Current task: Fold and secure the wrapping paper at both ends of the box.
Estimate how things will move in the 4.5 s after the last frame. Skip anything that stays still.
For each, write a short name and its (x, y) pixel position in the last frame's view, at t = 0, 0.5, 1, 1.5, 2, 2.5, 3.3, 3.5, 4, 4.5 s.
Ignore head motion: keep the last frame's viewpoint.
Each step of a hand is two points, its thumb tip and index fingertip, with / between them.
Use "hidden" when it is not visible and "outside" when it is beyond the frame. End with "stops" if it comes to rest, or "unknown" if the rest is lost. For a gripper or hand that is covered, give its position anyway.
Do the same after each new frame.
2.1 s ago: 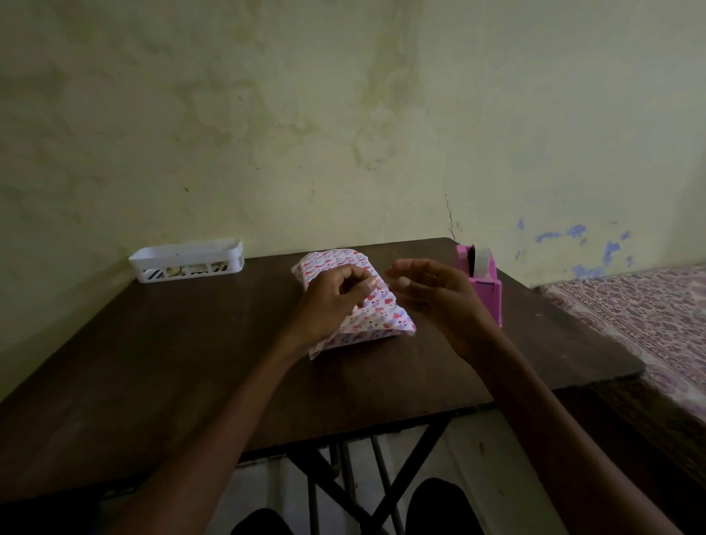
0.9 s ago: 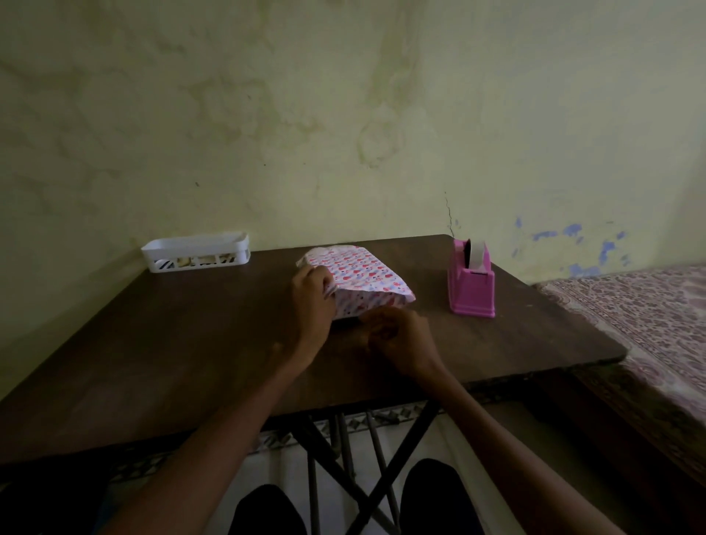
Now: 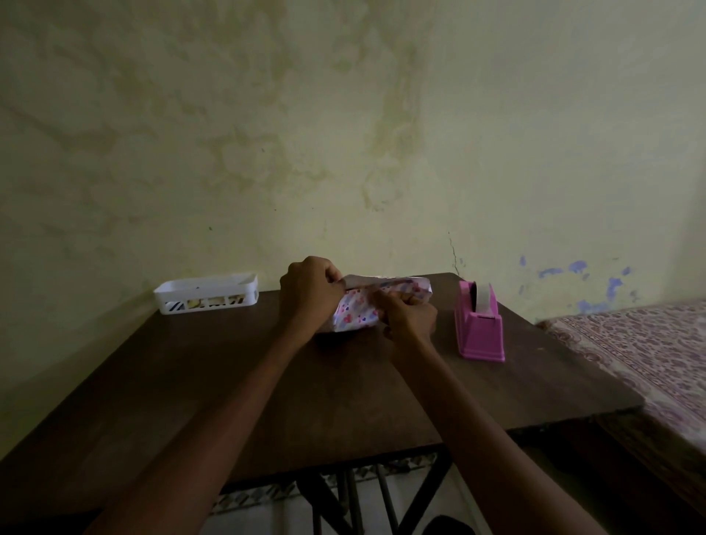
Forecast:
box wrapped in heart-patterned paper: (360, 302) (361, 308) (362, 308) (358, 299) (348, 302) (350, 300) (350, 296) (353, 294) (350, 294) (350, 282)
left hand: (339, 278)/(338, 279) (346, 280)/(344, 280) (342, 281)/(344, 281) (325, 266)/(324, 266) (327, 265)/(328, 266) (318, 267)/(332, 259) (346, 300)/(337, 267) (353, 303)/(341, 257) (354, 315)/(340, 270) (337, 296)/(312, 259)
right hand: (376, 294)/(383, 299) (371, 293)/(392, 297) (373, 312)/(390, 310) (375, 323)/(394, 287) (364, 321)/(373, 285) (364, 317)/(373, 283) (363, 318)/(371, 287) (364, 317)/(372, 285) (362, 315)/(371, 282) (364, 308)/(380, 271)

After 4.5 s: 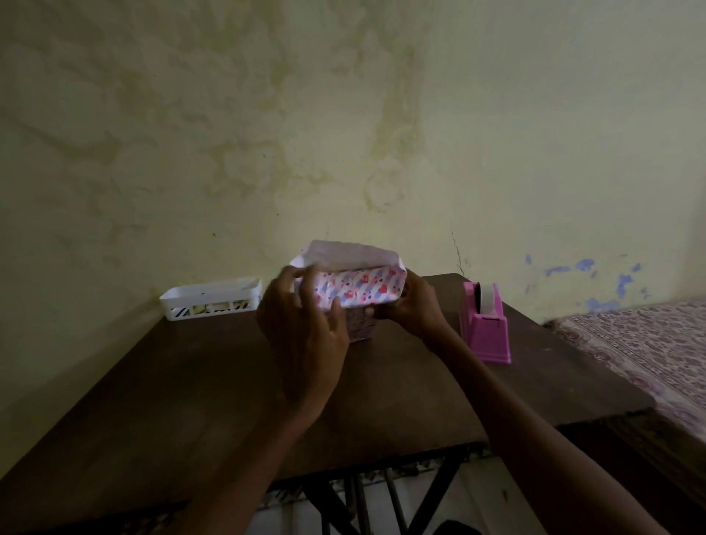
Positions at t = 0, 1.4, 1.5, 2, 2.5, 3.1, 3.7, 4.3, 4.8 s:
box wrapped in heart-patterned paper: (351, 287) (351, 282) (352, 283) (353, 284) (352, 287) (354, 322) (354, 333) stops
left hand: (338, 300)/(311, 265) (303, 246)/(302, 243) (306, 247)/(309, 249) (305, 244)/(308, 241) (322, 268)/(313, 256) (322, 342)/(319, 326) (312, 362)/(321, 358) (329, 354)/(315, 345) (324, 370)/(315, 357)
right hand: (366, 312)/(381, 274) (399, 244)/(394, 273) (398, 245)/(391, 269) (401, 241)/(398, 270) (394, 263)/(387, 266) (396, 340)/(392, 317) (418, 351)/(403, 349) (399, 352)/(404, 341) (401, 352)/(404, 340)

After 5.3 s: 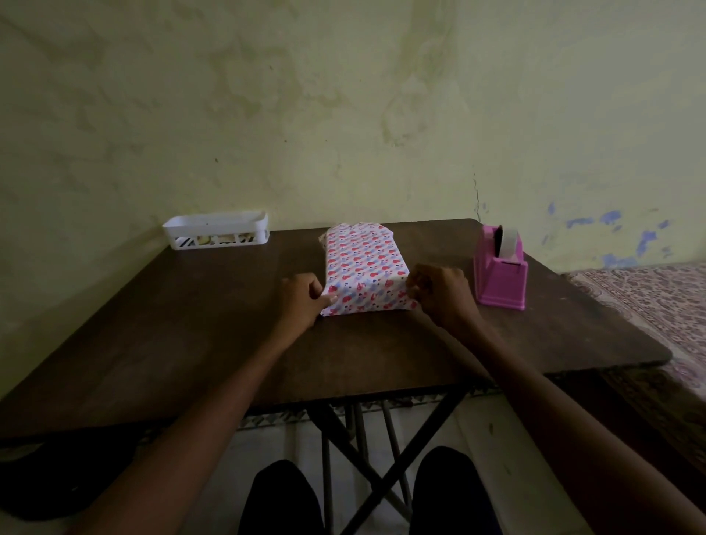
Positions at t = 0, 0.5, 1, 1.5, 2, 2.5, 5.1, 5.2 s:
box wrapped in heart-patterned paper: (364, 269) (364, 268) (364, 268) (368, 239) (375, 214) (375, 213) (455, 228) (455, 228)
left hand: (335, 293)/(322, 296) (332, 300)/(323, 291) (337, 303)/(322, 287) (328, 249)/(304, 229) (324, 157)/(338, 148) (347, 181)/(343, 171) (422, 253)/(436, 218) (420, 254)/(434, 219)
right hand: (414, 297)/(409, 285) (407, 304)/(407, 287) (408, 304)/(409, 284) (413, 247)/(429, 229) (435, 164)/(432, 148) (436, 170)/(427, 158) (504, 264)/(506, 242) (502, 269)/(498, 253)

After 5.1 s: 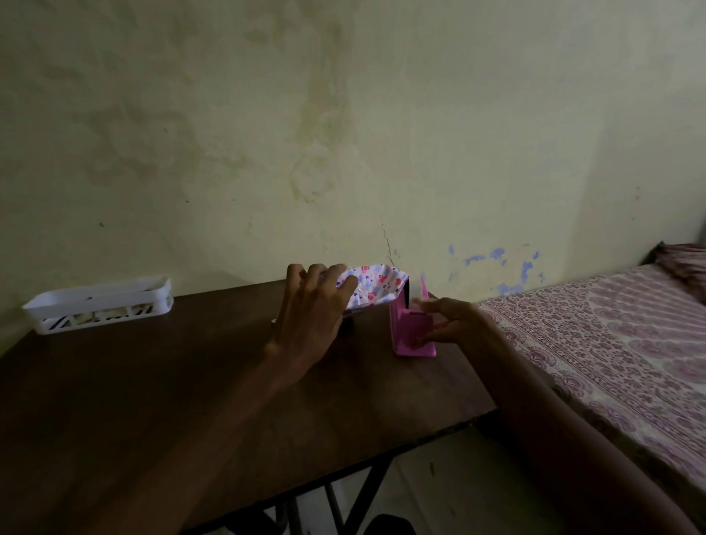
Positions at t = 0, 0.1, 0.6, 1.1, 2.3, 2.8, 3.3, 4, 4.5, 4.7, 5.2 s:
box wrapped in heart-patterned paper: (362, 289) (362, 289) (361, 290) (360, 290) (356, 292) (354, 292) (351, 293) (354, 292) (351, 292) (346, 291) (345, 290)
pink tape dispenser: (411, 321) (410, 321) (410, 323) (411, 323) (399, 326) (398, 326) (395, 330) (409, 333) stops
right hand: (411, 317)/(411, 294) (410, 323)/(405, 306) (415, 308)/(417, 310) (417, 303)/(425, 315) (412, 315)/(410, 309) (412, 336)/(417, 317) (413, 325)/(415, 322) (426, 342)/(427, 347) (385, 309)/(377, 314) (361, 301)/(352, 301) (350, 304)/(345, 299)

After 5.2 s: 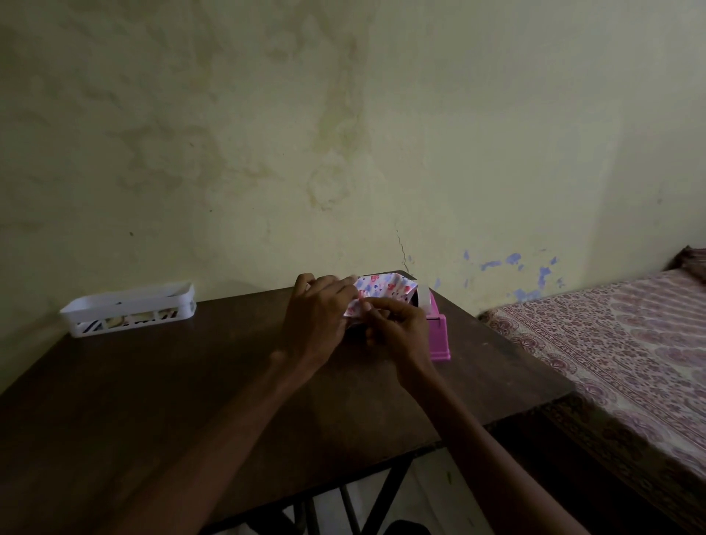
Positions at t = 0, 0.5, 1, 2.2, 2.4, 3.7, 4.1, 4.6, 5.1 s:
box wrapped in heart-patterned paper: (363, 295) (365, 292) (361, 295) (355, 293) (357, 292) (305, 308) (298, 300) (290, 275) (304, 268)
left hand: (354, 316)/(352, 292) (356, 320)/(354, 288) (357, 322)/(351, 275) (350, 326)/(346, 274) (352, 325)/(343, 275) (279, 306)/(273, 307) (277, 320)/(267, 308) (266, 242)/(260, 252) (274, 201)/(291, 222)
right hand: (368, 308)/(364, 303) (369, 313)/(369, 295) (360, 311)/(386, 304) (375, 311)/(372, 304) (363, 320)/(372, 313) (333, 316)/(342, 279) (345, 292)/(335, 283) (330, 275)/(327, 255) (337, 216)/(326, 229)

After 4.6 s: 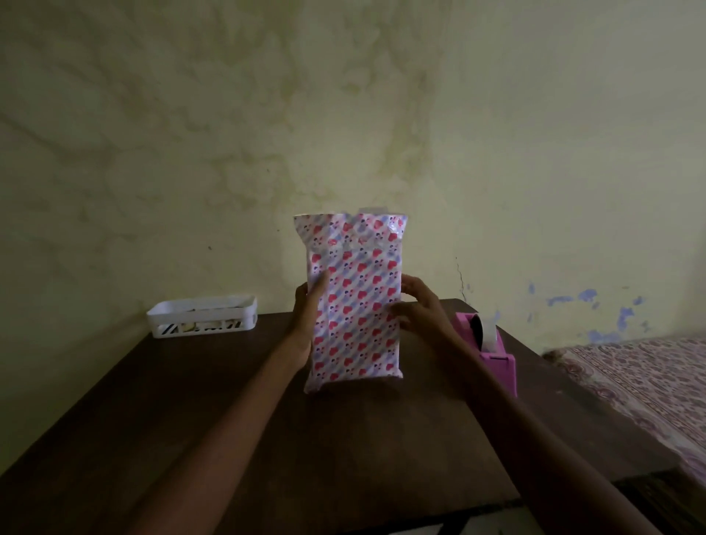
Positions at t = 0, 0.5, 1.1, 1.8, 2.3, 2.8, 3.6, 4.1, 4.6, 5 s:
box wrapped in heart-patterned paper: (354, 300) (370, 295) (366, 297) (369, 303) (361, 324) (360, 336) (348, 353) (339, 362) stops
left hand: (335, 267)/(326, 275) (348, 230)/(360, 249) (324, 253)/(324, 264) (364, 256)/(329, 243) (327, 243)/(324, 270) (334, 317)/(320, 325) (336, 353)/(338, 341) (344, 351)/(340, 324) (343, 351)/(344, 338) (339, 367)/(347, 350)
right hand: (393, 303)/(391, 282) (406, 245)/(393, 258) (409, 255)/(401, 254) (417, 245)/(404, 252) (389, 296)/(387, 290) (405, 307)/(391, 314) (358, 334)/(359, 315) (348, 351)/(354, 335) (364, 350)/(362, 344) (361, 341)/(363, 338)

